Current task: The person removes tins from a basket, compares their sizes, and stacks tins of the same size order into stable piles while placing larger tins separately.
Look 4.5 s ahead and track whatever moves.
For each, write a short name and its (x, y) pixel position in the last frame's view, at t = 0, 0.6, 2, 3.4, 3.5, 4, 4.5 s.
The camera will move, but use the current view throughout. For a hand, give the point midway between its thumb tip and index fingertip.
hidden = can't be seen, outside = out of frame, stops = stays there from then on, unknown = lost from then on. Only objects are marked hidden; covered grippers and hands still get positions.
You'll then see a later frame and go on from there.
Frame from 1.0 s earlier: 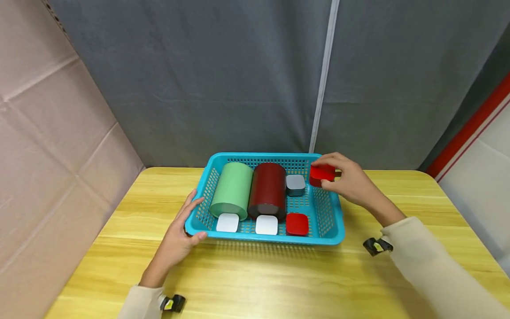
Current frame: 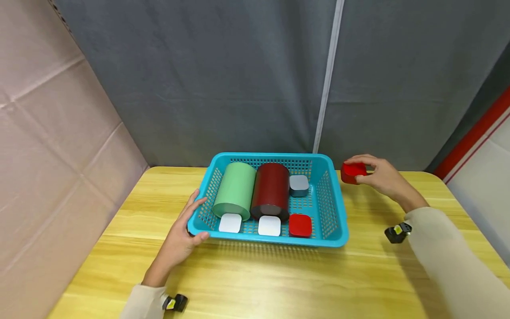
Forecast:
right hand: (353, 171) (353, 178) (352, 175) (328, 161) (324, 162) (306, 168) (297, 173)

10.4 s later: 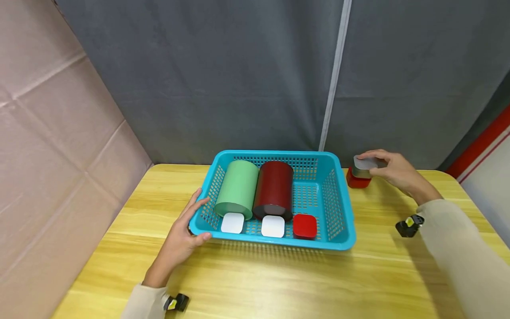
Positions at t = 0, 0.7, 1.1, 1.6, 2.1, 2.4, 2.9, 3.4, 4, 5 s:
right hand: (365, 164) (365, 166) (365, 167) (365, 165) (364, 159) (356, 160) (339, 172) (319, 190) (303, 205) (295, 220)

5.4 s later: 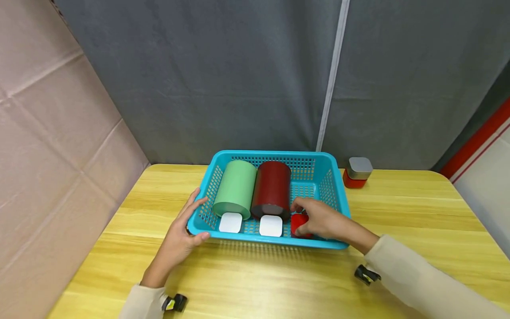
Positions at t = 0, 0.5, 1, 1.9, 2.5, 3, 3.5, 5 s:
small red square tin: (300, 225) (298, 225) (299, 223) (307, 202) (318, 190) (333, 178) (355, 165) (363, 159)
right hand: (292, 226) (295, 229) (294, 228) (301, 203) (314, 190) (329, 176) (353, 160) (364, 156)

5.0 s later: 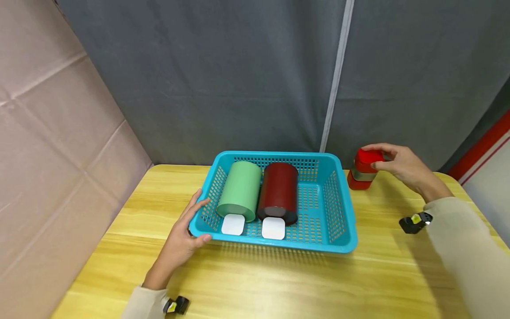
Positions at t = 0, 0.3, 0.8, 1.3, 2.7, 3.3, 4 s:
right hand: (370, 157) (370, 157) (370, 157) (371, 154) (326, 161) (294, 162) (273, 160)

